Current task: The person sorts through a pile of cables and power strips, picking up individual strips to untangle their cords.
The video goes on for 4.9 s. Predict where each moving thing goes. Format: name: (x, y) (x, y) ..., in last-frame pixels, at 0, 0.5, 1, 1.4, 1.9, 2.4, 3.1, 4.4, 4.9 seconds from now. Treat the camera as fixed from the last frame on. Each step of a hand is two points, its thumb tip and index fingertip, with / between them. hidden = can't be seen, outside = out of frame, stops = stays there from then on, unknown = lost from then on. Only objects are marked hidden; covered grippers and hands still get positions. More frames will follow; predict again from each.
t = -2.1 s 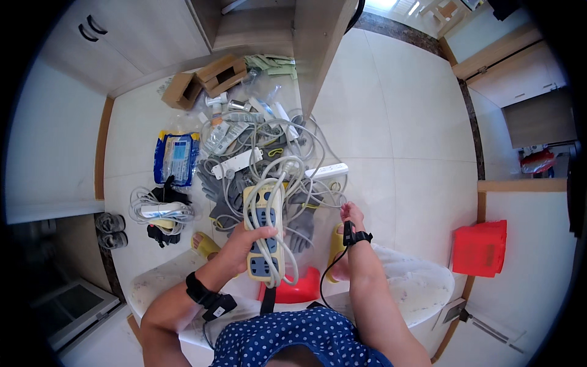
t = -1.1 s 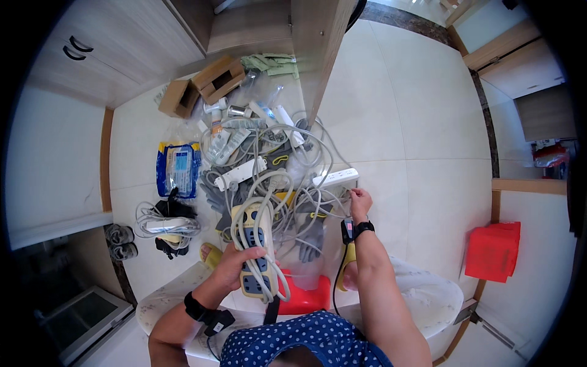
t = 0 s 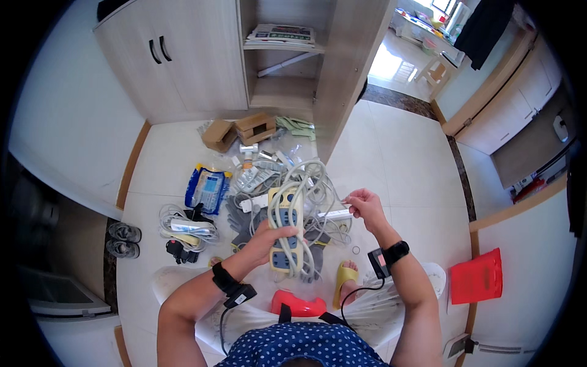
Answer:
yellow power strip with coiled cord: (286, 229) (274, 215) (276, 215) (277, 216) (279, 218) (282, 222) (276, 223) (289, 211) (276, 216)
thin rubber band: (344, 203) (294, 219) (289, 220) (304, 207) (306, 205) (304, 207) (310, 207) (304, 201) hidden
left hand: (294, 230)/(297, 219) (283, 215)/(283, 204) (288, 210)/(285, 202) (283, 213)/(286, 204) (275, 215)/(288, 200) (276, 224)/(298, 208) (267, 226)/(290, 212) (283, 233)/(279, 204) (287, 224)/(272, 200)
right hand: (348, 199)/(349, 197) (302, 221)/(297, 221) (291, 226)/(292, 221) (316, 200)/(311, 193) (315, 201)/(313, 198) (313, 201)/(311, 199) (332, 180)/(318, 196) (317, 218)/(305, 189) (296, 249)/(280, 227)

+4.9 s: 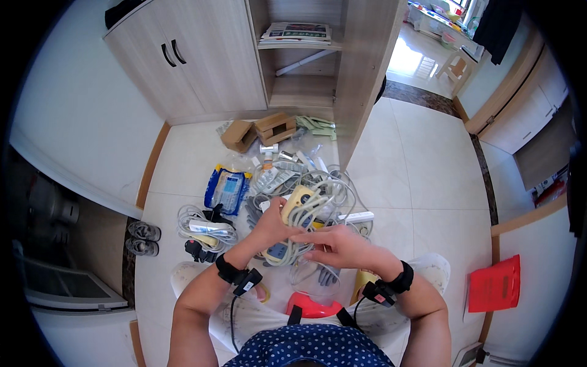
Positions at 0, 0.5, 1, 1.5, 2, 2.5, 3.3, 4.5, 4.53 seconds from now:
yellow power strip with coiled cord: (292, 223) (291, 220) (289, 216) (289, 209) (288, 191) (248, 258) (185, 248) (196, 270) (197, 270)
left hand: (304, 231)/(290, 205) (301, 225)/(303, 203) (288, 208)/(296, 195) (287, 204)/(289, 189) (258, 200)/(260, 196) (253, 239)/(247, 216) (157, 266)/(158, 263) (181, 236)/(185, 233) (180, 236)/(184, 233)
right hand: (310, 258)/(295, 236) (322, 236)/(312, 218) (315, 229)/(319, 198) (299, 239)/(310, 199) (302, 222)/(310, 180) (274, 278)/(273, 220) (219, 261)/(209, 233) (219, 277)/(208, 263) (219, 278)/(208, 263)

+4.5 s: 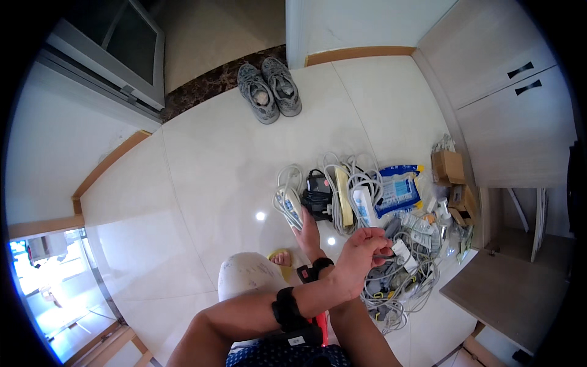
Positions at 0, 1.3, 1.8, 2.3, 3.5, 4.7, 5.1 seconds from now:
yellow power strip with coiled cord: (292, 204) (320, 225) stops
large white power strip with gray cord: (405, 256) (405, 256) (405, 256) (405, 256) (398, 247) outside (450, 359)
left hand: (383, 240)/(383, 234) (420, 312)/(419, 312) (424, 356)/(421, 356) (433, 325)/(432, 328) (409, 275)/(406, 271) (440, 352)/(457, 335) (447, 359)/(451, 346)
right hand: (294, 227)/(304, 206) (394, 328)/(399, 319) (412, 341)/(415, 332) (415, 354)/(416, 346) (402, 245)/(405, 242) unknown

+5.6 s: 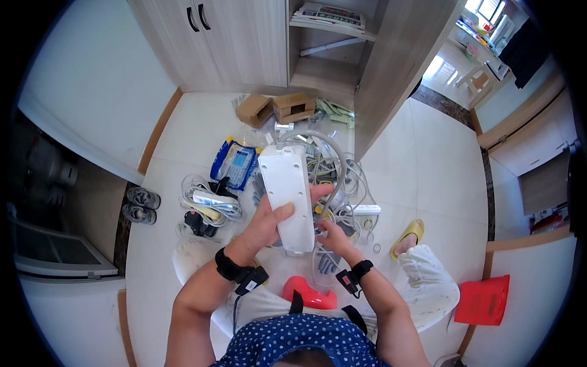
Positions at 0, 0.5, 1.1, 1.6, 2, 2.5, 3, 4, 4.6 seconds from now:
large white power strip with gray cord: (288, 197) (283, 196) (262, 190) (256, 185) (263, 192) (276, 197) (302, 217) (300, 210) (319, 218)
left hand: (292, 207)/(314, 179) (285, 206)/(310, 180) (263, 201)/(287, 176) (253, 196)/(277, 158) (262, 209)/(286, 176) (285, 202)/(300, 177) (310, 212)/(325, 186) (298, 208)/(326, 197) (325, 228)/(331, 205)
right hand: (315, 237)/(317, 223) (321, 241)/(320, 233) (365, 218)/(368, 212) (340, 214)/(345, 209) (306, 241)/(310, 237) (349, 183)/(347, 174) (362, 125)/(359, 118) (347, 217)/(340, 201) (373, 202)/(369, 204)

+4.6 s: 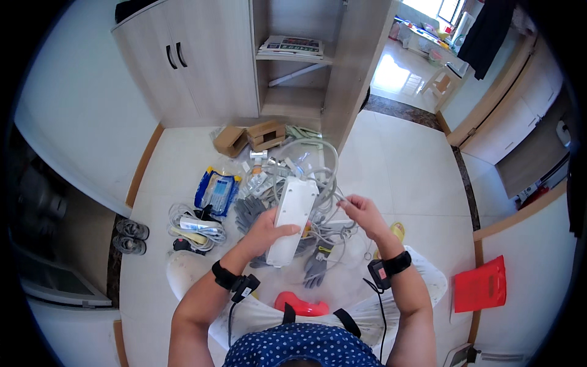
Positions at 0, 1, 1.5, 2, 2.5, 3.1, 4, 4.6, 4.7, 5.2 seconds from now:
large white power strip with gray cord: (292, 221) (268, 209) (248, 202) (262, 211) (281, 227) (296, 240) (262, 216) (245, 205) (246, 206) (269, 212)
left hand: (298, 229)/(302, 210) (274, 218)/(288, 188) (257, 212)/(268, 173) (272, 214)/(278, 183) (292, 228)/(309, 196) (303, 246)/(317, 227) (268, 226)/(286, 194) (250, 201)/(263, 173) (251, 202)/(265, 172) (284, 210)/(294, 183)
right hand: (341, 205)/(338, 208) (319, 203)/(314, 194) (323, 206)/(322, 209) (372, 70)/(355, 84) (318, 15)/(302, 25) (342, 55)/(323, 64) (305, 223)/(305, 224) (341, 133)/(341, 135) (334, 121)/(333, 116) (275, 126)/(258, 109)

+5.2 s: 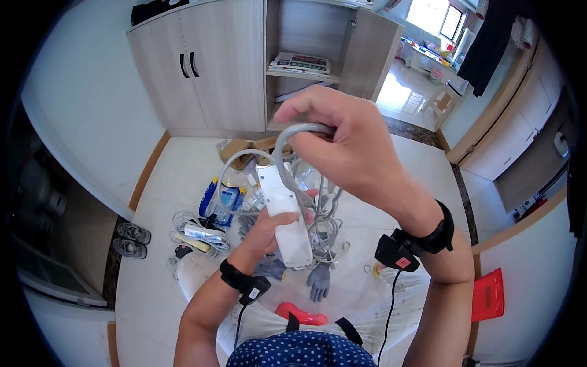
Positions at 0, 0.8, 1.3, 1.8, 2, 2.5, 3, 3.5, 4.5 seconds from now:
large white power strip with gray cord: (285, 216) (278, 220) (254, 224) (256, 217) (257, 213) (268, 212) (268, 211) (273, 207) (255, 211)
left hand: (295, 217)/(304, 193) (288, 228)/(301, 204) (270, 231)/(279, 198) (266, 224)/(276, 193) (271, 218)/(275, 184) (278, 211)/(286, 190) (278, 208)/(282, 185) (281, 205)/(286, 177) (258, 208)/(269, 187)
right hand: (302, 137)/(287, 121) (356, 192)/(330, 201) (336, 237)/(337, 229) (318, 224)/(321, 223) (337, 189)/(336, 197) (343, 116)/(343, 130) (346, 95)/(347, 111) (330, 110)/(332, 125) (370, 107)/(360, 114)

